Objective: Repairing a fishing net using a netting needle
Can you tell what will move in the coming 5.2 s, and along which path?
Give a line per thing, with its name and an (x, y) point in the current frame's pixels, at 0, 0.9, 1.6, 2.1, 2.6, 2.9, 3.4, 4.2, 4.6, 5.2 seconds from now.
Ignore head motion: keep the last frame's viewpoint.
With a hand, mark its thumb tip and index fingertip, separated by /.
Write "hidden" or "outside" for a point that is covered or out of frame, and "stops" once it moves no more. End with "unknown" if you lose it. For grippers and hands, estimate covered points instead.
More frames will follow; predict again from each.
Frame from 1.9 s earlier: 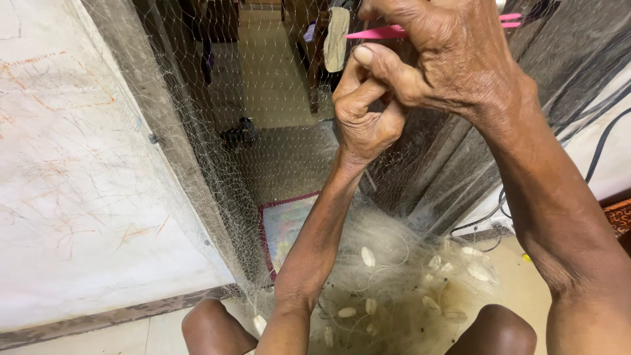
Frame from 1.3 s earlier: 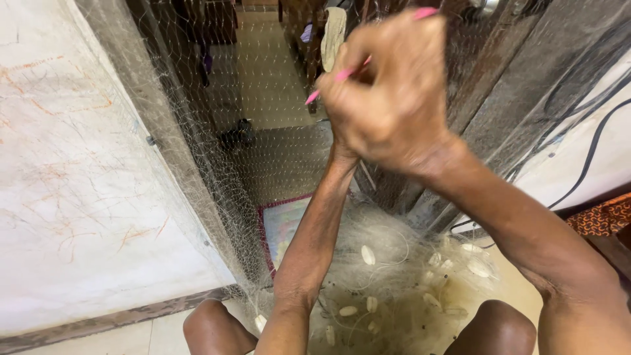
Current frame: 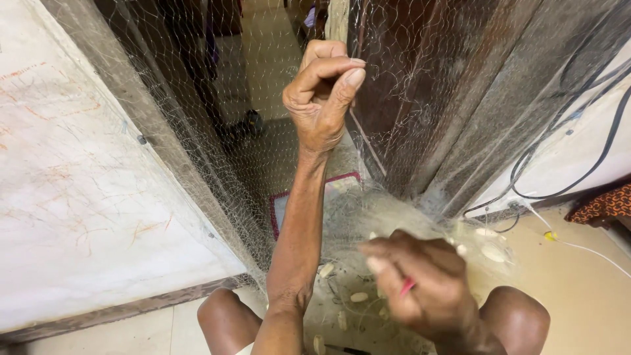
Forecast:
pink netting needle: (407, 286) (324, 255) (311, 258) (307, 260) (303, 257) (314, 258) (349, 256) (355, 260) stops
clear nylon fishing net with white floats: (350, 153) (347, 154) (349, 154) (349, 155) (352, 152) (351, 152) (358, 151) (365, 150) stops
left hand: (358, 76)/(356, 67) (344, 70)/(348, 61) (336, 61)/(340, 57) (342, 69)/(347, 63) (351, 69)/(353, 63) (354, 70)/(357, 63) (359, 68)/(361, 61) (358, 69)/(357, 60) (343, 64)/(349, 58) (334, 65)/(343, 62)
right hand: (376, 261)/(363, 253) (297, 267)/(283, 251) (284, 273)/(280, 261) (279, 275)/(274, 261) (275, 265)/(271, 257) (286, 268)/(282, 258) (321, 258)/(318, 252) (328, 265)/(324, 258) (323, 270)/(318, 259) (324, 267)/(322, 264)

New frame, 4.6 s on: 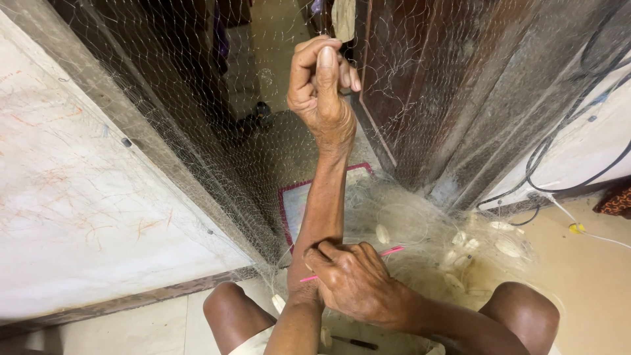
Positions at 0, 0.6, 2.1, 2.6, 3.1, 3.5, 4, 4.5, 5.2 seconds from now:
pink netting needle: (352, 264) (353, 265) (456, 270) (475, 241) (454, 234) (483, 256) (493, 242) (576, 248) (507, 116)
left hand: (331, 56)/(337, 48) (320, 57)/(330, 53) (315, 55)/(328, 53) (312, 55)/(325, 52) (309, 53)/(322, 47) (307, 53)/(320, 48) (307, 53)/(320, 50) (299, 56)/(312, 51) (311, 56)/(323, 52)
right hand: (321, 271)/(315, 261) (321, 269)/(319, 266) (463, 232)/(451, 243) (480, 238)/(475, 217) (453, 242)/(448, 234) (482, 263)/(480, 261) (492, 247)/(487, 260) (599, 238)/(593, 238) (502, 119)/(498, 111)

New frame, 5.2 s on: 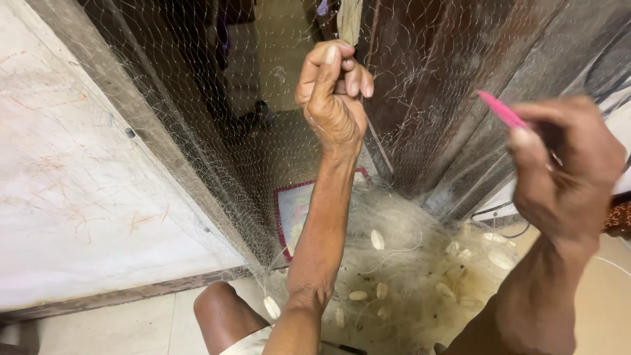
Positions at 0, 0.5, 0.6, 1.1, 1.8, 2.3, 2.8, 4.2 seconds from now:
pink netting needle: (523, 123) (454, 33) (457, 34) (444, 43) (408, 58) (379, 35) (364, 19) (493, 57)
left hand: (331, 55)/(344, 51) (343, 59)/(359, 54) (343, 60)/(359, 55) (346, 61)/(360, 61) (352, 60)/(365, 59) (357, 52)/(371, 48) (367, 45)/(377, 46) (359, 52)/(365, 44)
right hand: (518, 126)/(513, 118) (427, 39)/(423, 29) (427, 41)/(426, 31) (416, 45)/(417, 39) (395, 58)/(402, 50) (391, 35)/(399, 14) (357, 23)/(353, 13) (426, 68)/(430, 89)

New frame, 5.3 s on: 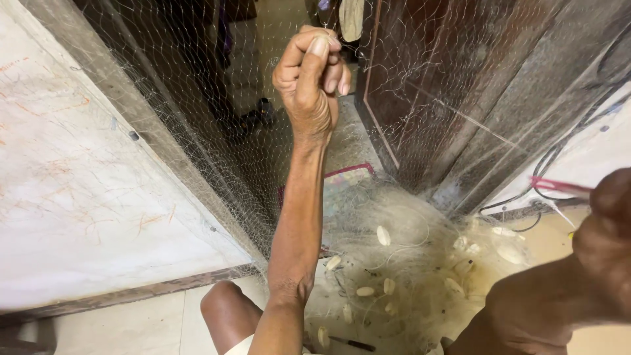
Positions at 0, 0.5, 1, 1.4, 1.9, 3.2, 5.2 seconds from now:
pink netting needle: hidden (551, 245) (581, 280) (597, 301) (471, 292) (385, 327) (341, 345)
left hand: (322, 45)/(336, 46) (321, 44)/(335, 49) (318, 43)/(330, 46) (322, 45)/(330, 51) (318, 48)/(327, 54) (321, 60)/(330, 57) (303, 57)/(316, 50)

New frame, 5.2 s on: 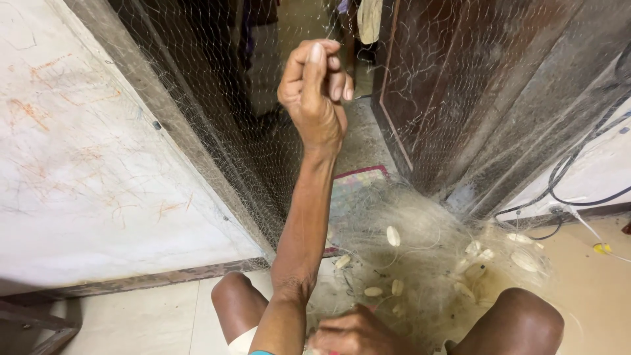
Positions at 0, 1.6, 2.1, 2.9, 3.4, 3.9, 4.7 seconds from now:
pink netting needle: (345, 340) hidden hidden (451, 234) (477, 53) (439, 46) (376, 38)
left hand: (319, 56)/(332, 50) (324, 49)/(334, 50) (349, 48)/(345, 47) (352, 42)/(362, 39) (353, 54)/(363, 51) (346, 60)/(358, 59) (366, 58)/(373, 56)

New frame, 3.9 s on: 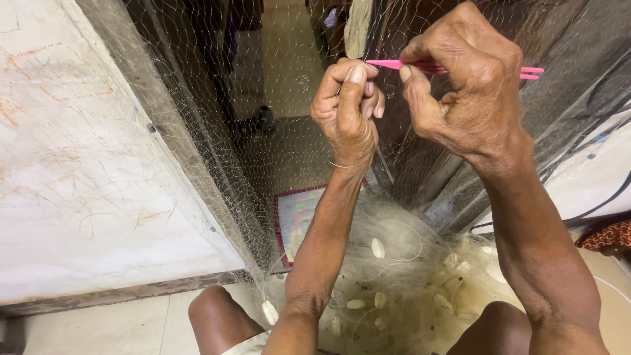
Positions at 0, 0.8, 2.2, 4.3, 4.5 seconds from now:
pink netting needle: (452, 68) (395, 56) (379, 133) (593, 58) (524, 83)
clear nylon fishing net with white floats: (377, 166) (377, 168) (409, 84) (358, 153) (355, 152)
left hand: (360, 74)/(372, 75) (378, 73)/(385, 72) (368, 72)/(370, 70) (357, 66)/(360, 67) (362, 67)/(366, 67)
right hand: (410, 69)/(409, 58) (363, 60)/(358, 42) (320, 135)/(318, 148) (585, 99)/(588, 64) (520, 108)/(490, 78)

